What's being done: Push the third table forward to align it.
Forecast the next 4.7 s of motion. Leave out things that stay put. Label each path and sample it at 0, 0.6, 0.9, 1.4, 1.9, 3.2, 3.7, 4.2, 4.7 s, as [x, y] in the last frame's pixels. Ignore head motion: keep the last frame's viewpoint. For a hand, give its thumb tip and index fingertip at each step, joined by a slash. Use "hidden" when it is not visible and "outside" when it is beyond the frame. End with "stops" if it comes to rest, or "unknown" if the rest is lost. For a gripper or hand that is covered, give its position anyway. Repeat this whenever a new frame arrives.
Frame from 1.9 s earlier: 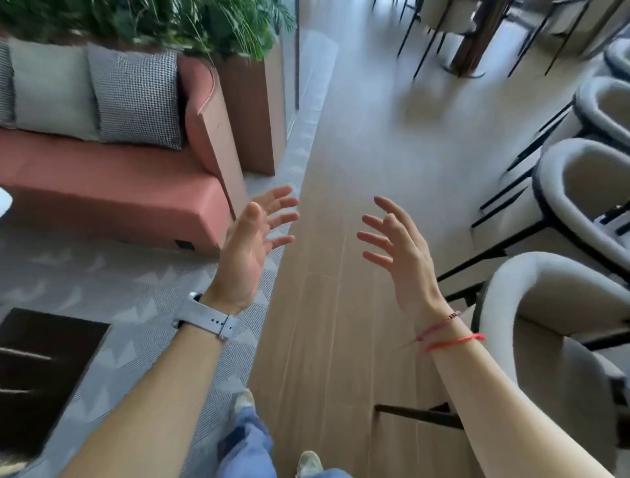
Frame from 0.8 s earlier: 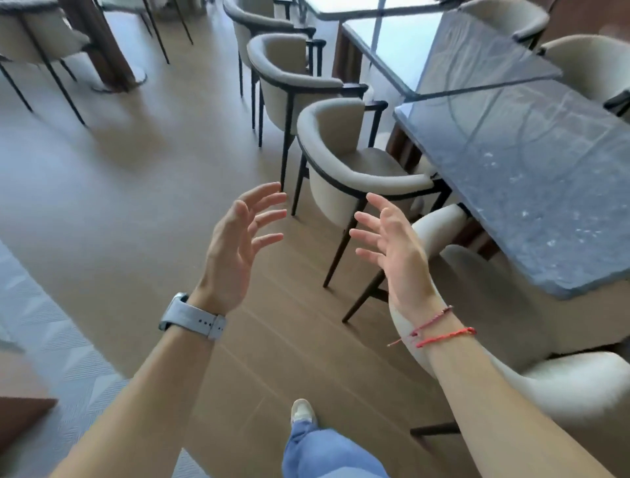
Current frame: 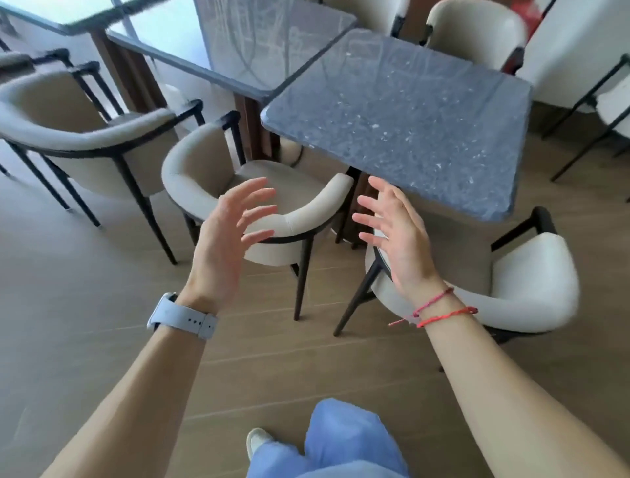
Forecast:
left hand: [243, 194]/[269, 183] [317, 87]/[333, 101] [334, 69]/[347, 88] [331, 98]/[342, 104] [342, 133]/[342, 133] [348, 143]/[344, 133] [349, 142]/[346, 132] stops
right hand: [383, 192]/[365, 177] [429, 137]/[417, 128] [428, 116]/[418, 111] [402, 123]/[398, 123] [383, 142]/[390, 147] [375, 154]/[392, 150] [380, 155]/[392, 150] stops

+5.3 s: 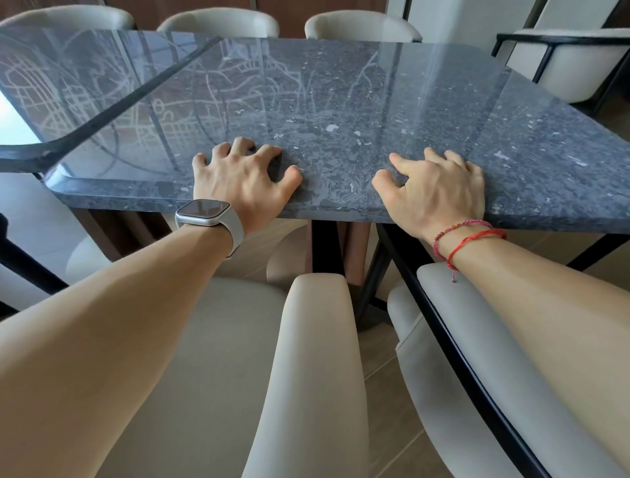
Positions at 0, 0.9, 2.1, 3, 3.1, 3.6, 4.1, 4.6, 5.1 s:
gray speckled square table: [340, 116] [336, 112] [343, 100] [355, 98] [354, 96] [351, 90] [348, 87] [333, 71] [329, 62]
left hand: [292, 164]/[279, 154] [295, 156]/[280, 147] [307, 159]/[283, 144] [309, 154]/[287, 139] [308, 152]/[287, 139] [310, 144]/[288, 131] [309, 140]/[287, 128] stops
right hand: [383, 170]/[392, 158] [382, 160]/[389, 149] [413, 161]/[415, 152] [412, 157]/[414, 149] [411, 156]/[413, 149] [408, 147]/[410, 142] [406, 141]/[407, 135] [405, 146]/[410, 139] [402, 148]/[409, 140]

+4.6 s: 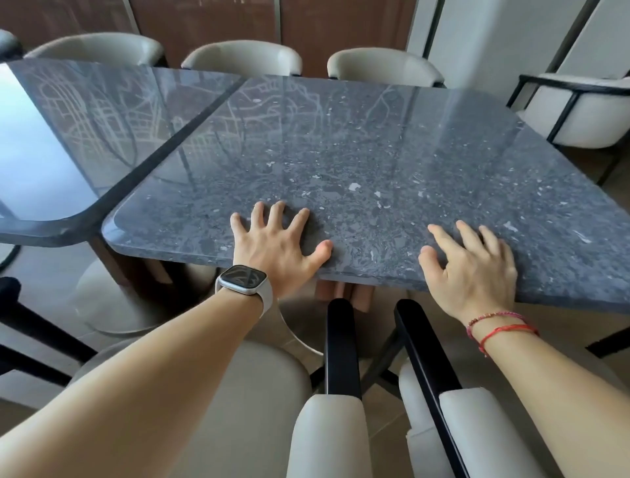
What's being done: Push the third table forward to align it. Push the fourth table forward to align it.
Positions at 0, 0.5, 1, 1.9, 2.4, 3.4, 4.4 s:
gray speckled square table: [359, 168] [356, 159] [435, 81] [435, 81] [435, 81] [435, 81] hidden
left hand: [329, 239]/[304, 212] [327, 238]/[304, 209] [346, 243]/[318, 214] unknown
right hand: [430, 247]/[434, 230] [427, 248]/[434, 231] [432, 243]/[449, 202] unknown

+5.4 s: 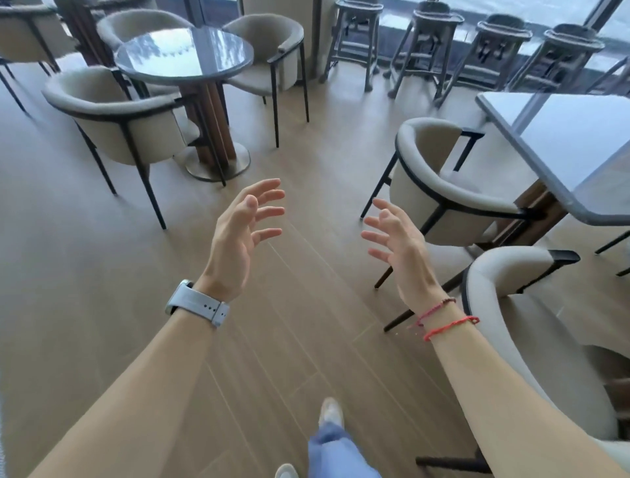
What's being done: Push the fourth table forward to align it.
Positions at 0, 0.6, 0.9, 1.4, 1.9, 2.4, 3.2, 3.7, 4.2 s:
left hand: [256, 199]/[281, 186] [300, 59]/[312, 65] [296, 35]/[307, 40] [314, 1]/[324, 11] outside outside outside outside outside
right hand: [381, 215]/[370, 199] [368, 79]/[361, 80] [359, 52]/[353, 54] [363, 18]/[360, 22] [401, 0]/[398, 3] outside outside [538, 2]/[542, 8] outside/[537, 5]

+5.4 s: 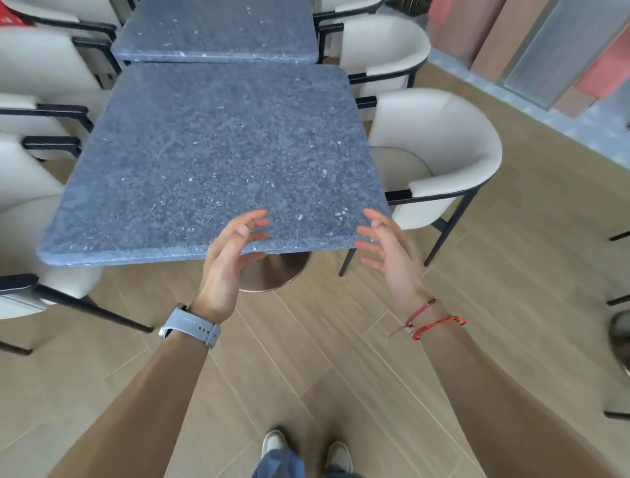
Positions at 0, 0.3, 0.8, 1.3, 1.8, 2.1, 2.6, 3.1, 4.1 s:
gray speckled square table: [224, 153] [224, 153] [224, 153] [248, 171] [247, 173] [243, 174] [246, 174] [248, 168] [251, 156]
left hand: [246, 222]/[268, 212] [278, 223]/[289, 217] [287, 228]/[276, 216] [290, 229]/[273, 211] [288, 230]/[274, 213] [292, 236]/[279, 217] [290, 233]/[276, 217] [291, 232]/[277, 215] [304, 218]/[286, 203]
right hand: [372, 220]/[360, 209] [354, 213]/[349, 204] [318, 227]/[325, 215] [311, 225]/[321, 209] [309, 229]/[320, 208] [308, 232]/[319, 211] [318, 228]/[322, 214] [319, 226]/[323, 212] [329, 211]/[329, 198]

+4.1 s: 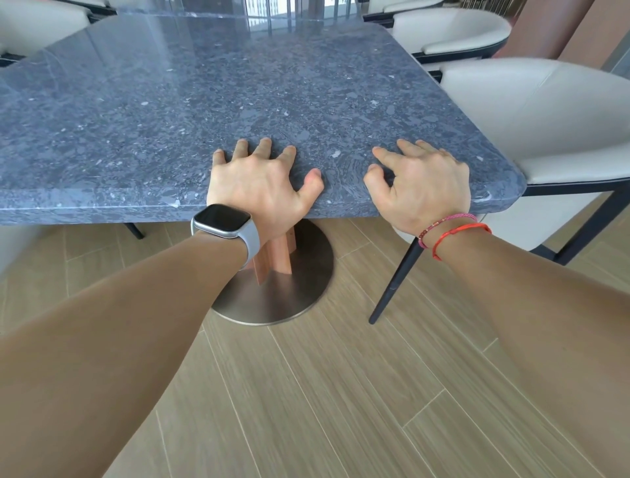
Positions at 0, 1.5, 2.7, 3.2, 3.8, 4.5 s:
gray speckled square table: [246, 99] [228, 92] [228, 92] [227, 110] [219, 104] [212, 101]
left hand: [318, 170]/[287, 154] outside outside outside outside outside
right hand: [376, 162]/[375, 147] [235, 73]/[254, 37] [35, 171]/[78, 140] [51, 174]/[100, 152] [78, 168]/[107, 155] [69, 162]/[104, 150]

